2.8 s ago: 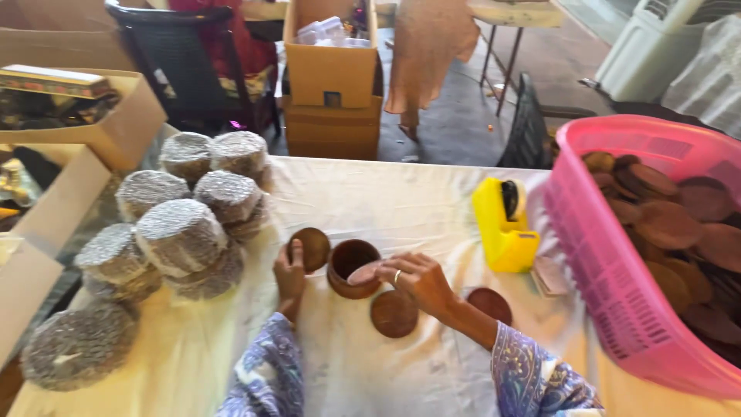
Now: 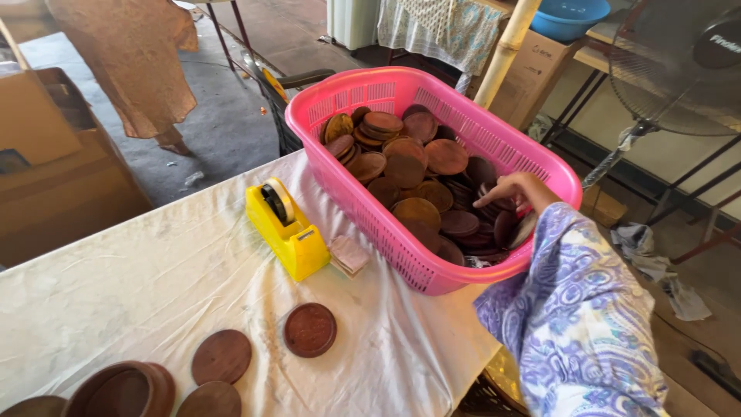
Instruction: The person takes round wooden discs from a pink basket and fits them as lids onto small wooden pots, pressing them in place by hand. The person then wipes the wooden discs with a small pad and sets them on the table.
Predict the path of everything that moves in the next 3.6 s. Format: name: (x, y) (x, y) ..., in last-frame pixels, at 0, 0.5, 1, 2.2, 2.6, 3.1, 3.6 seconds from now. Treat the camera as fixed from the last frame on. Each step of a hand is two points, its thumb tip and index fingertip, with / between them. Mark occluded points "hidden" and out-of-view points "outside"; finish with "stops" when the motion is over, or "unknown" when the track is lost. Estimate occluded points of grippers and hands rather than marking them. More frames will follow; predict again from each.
dark carved wooden disc: hidden hidden (436, 187) (124, 386) (114, 389) outside (109, 407)
right hand: (477, 204)/(504, 204) (468, 204)/(467, 199) (433, 190)/(443, 180) (129, 368)/(131, 339) (125, 400)/(122, 342) outside (176, 380)/(113, 381)

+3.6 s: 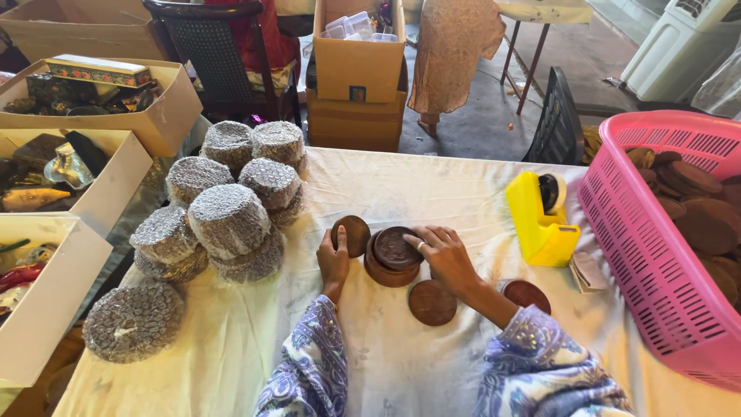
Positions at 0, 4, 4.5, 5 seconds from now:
right hand: (433, 258)/(407, 233) (738, 297)/outside outside outside

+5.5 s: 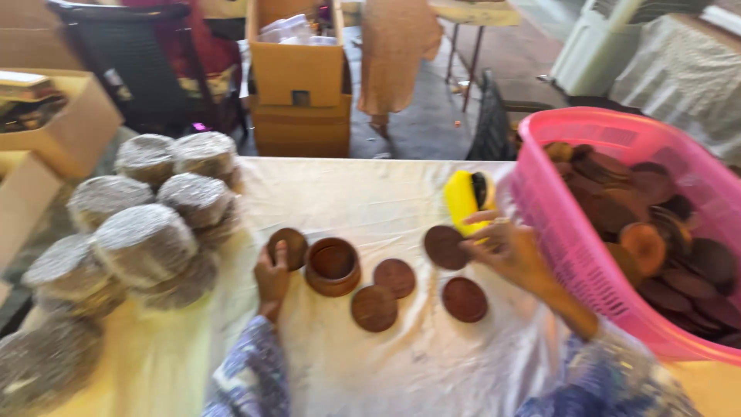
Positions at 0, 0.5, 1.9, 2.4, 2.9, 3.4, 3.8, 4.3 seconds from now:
carved reddish wooden disc: (394, 278) (394, 278) (391, 288) (377, 270) (332, 255) stops
plain brown wooden disc: (374, 308) (377, 309) (341, 260) (341, 260) hidden hidden hidden hidden
small dark brown wooden disc: (447, 247) (335, 257) hidden hidden hidden hidden hidden hidden
left hand: (280, 240)/(276, 241) (285, 236)/(284, 239) (286, 237)/(280, 235) (291, 242)/(289, 238) (292, 243)/(290, 239) (291, 242)/(289, 238) (290, 242)/(286, 236) (323, 252)/(325, 241)
right hand: (470, 242)/(472, 221) (375, 321)/(365, 271) (397, 303)/(388, 263) (380, 269)/(377, 256) (366, 270)/(346, 257) (349, 275)/(352, 260) (350, 272)/(341, 256) (349, 272)/(349, 247)

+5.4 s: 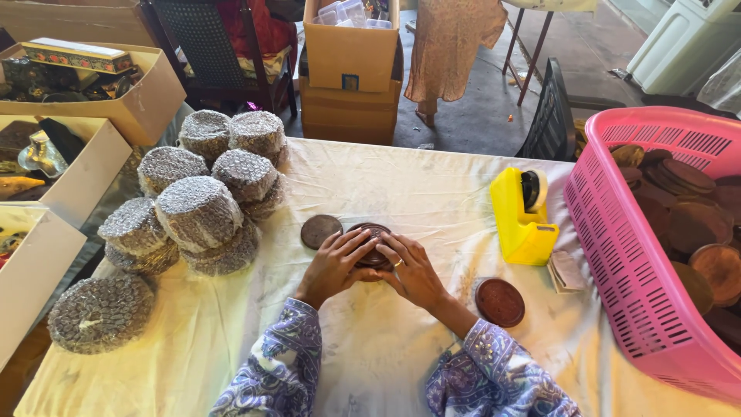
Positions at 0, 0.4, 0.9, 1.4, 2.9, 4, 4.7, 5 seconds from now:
carved reddish wooden disc: (370, 243) (367, 245) (371, 242) (371, 239) (343, 226) (371, 235) (400, 263) (391, 226)
plain brown wooden disc: hidden hidden hidden hidden (367, 245) hidden (378, 260) (369, 263)
left hand: (372, 266)/(375, 236) (358, 253)/(355, 225) (369, 258)/(360, 231) (368, 257)/(356, 228) (334, 232)/(331, 225) (371, 244)/(368, 229) (367, 260)/(384, 238) (354, 257)/(354, 241)
right hand: (379, 272)/(381, 242) (377, 273)/(379, 250) (384, 265)/(391, 231) (379, 268)/(396, 227) (370, 266)/(375, 245) (384, 263)/(401, 222) (391, 299)/(391, 235) (375, 257)/(393, 202)

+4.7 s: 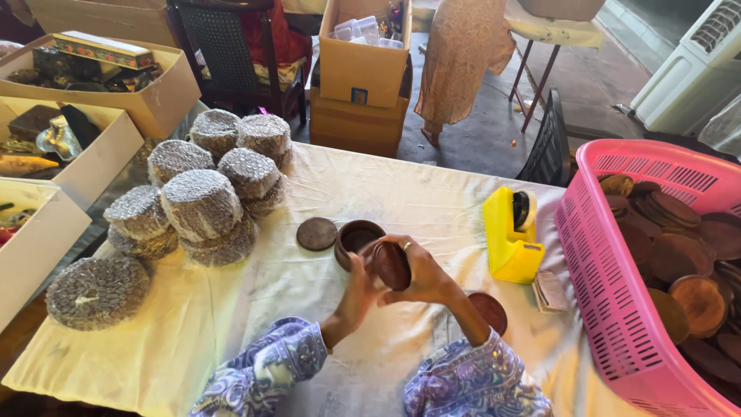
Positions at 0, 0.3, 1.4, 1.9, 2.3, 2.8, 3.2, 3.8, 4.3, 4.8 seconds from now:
carved reddish wooden disc: (391, 265) (386, 230) (360, 241) hidden hidden hidden hidden hidden (365, 243) (364, 241)
plain brown wooden disc: (370, 262) (360, 265) (320, 240) (335, 244) (347, 240) (355, 238) (358, 239) (360, 240) (376, 218) (372, 312)
left hand: (360, 259)/(378, 240) (348, 258)/(349, 243) (320, 246)/(309, 221) (333, 247)/(324, 219) (337, 245)/(329, 220) (321, 241)/(319, 224) (343, 258)/(336, 232) (343, 262)/(336, 232) (348, 261)/(336, 232) (368, 285)/(343, 231)
right hand: (380, 299)/(384, 237) (368, 259)/(390, 206) (373, 236)/(374, 222) (345, 274)/(342, 216) (369, 244)/(359, 228) (390, 234)/(372, 228) (368, 231)/(378, 226) (367, 237)/(380, 227) (381, 216)/(388, 210) (369, 235)/(378, 225)

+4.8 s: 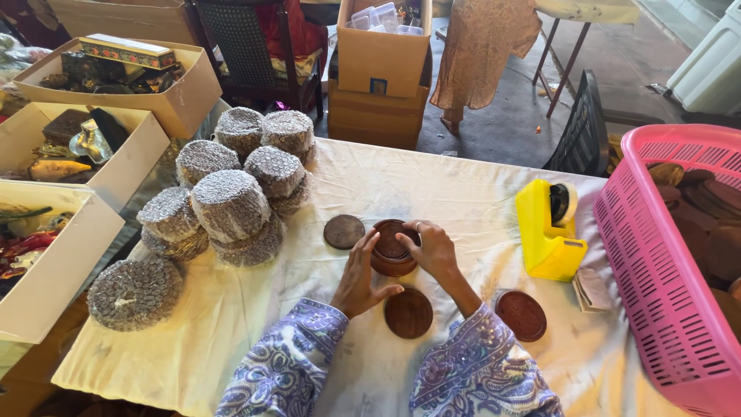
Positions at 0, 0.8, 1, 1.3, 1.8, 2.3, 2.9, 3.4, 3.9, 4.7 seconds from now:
dark olive-brown wooden disc: (344, 232) (344, 232) (344, 232) (344, 232) (344, 232) (344, 232) (344, 232) (355, 237) (398, 248) (398, 248)
carved reddish wooden disc: (393, 240) (391, 243) (391, 244) (392, 245) (394, 245) (448, 211) (437, 305) (437, 305) (433, 297) (413, 311)
left hand: (399, 285)/(373, 231) (392, 278)/(365, 230) (392, 278)/(367, 230) (393, 278)/(367, 231) (393, 278)/(368, 231) (394, 279)/(369, 234) (350, 258)/(327, 230) (365, 258)/(339, 226) (356, 270)/(359, 262) (401, 339)/(386, 280)
right hand: (398, 234)/(407, 223) (397, 238)/(410, 227) (400, 238)/(410, 229) (400, 238)/(411, 231) (398, 236)/(414, 229) (448, 204)/(467, 187) (426, 271)/(428, 249) (420, 268)/(425, 240) (437, 326)/(442, 277) (407, 317)/(413, 280)

